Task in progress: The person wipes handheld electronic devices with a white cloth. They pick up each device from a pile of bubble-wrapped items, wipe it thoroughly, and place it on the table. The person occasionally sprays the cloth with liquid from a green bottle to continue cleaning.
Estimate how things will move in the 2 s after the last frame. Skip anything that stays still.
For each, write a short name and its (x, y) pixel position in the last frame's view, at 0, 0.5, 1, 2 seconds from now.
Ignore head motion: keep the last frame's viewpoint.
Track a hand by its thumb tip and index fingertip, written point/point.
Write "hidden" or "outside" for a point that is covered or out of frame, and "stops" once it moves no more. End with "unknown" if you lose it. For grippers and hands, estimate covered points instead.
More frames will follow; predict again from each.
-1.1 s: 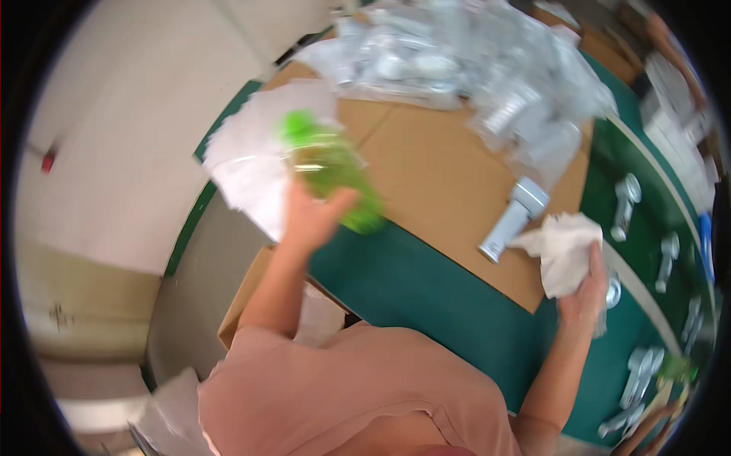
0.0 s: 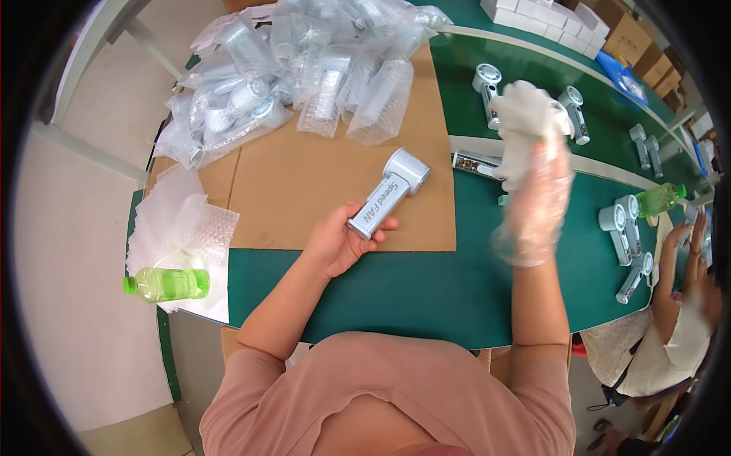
white cloth: (528, 128) (423, 181) (406, 215) (475, 121)
light blue handheld fan: (388, 194) (407, 219) (403, 175) (454, 79)
left hand: (358, 202)/(382, 198) (394, 245)/(398, 234) (401, 223)/(402, 200) (383, 208)/(392, 200)
right hand: (533, 145)/(530, 118) (418, 208)/(413, 190) (424, 196)/(398, 175) (453, 107)/(476, 101)

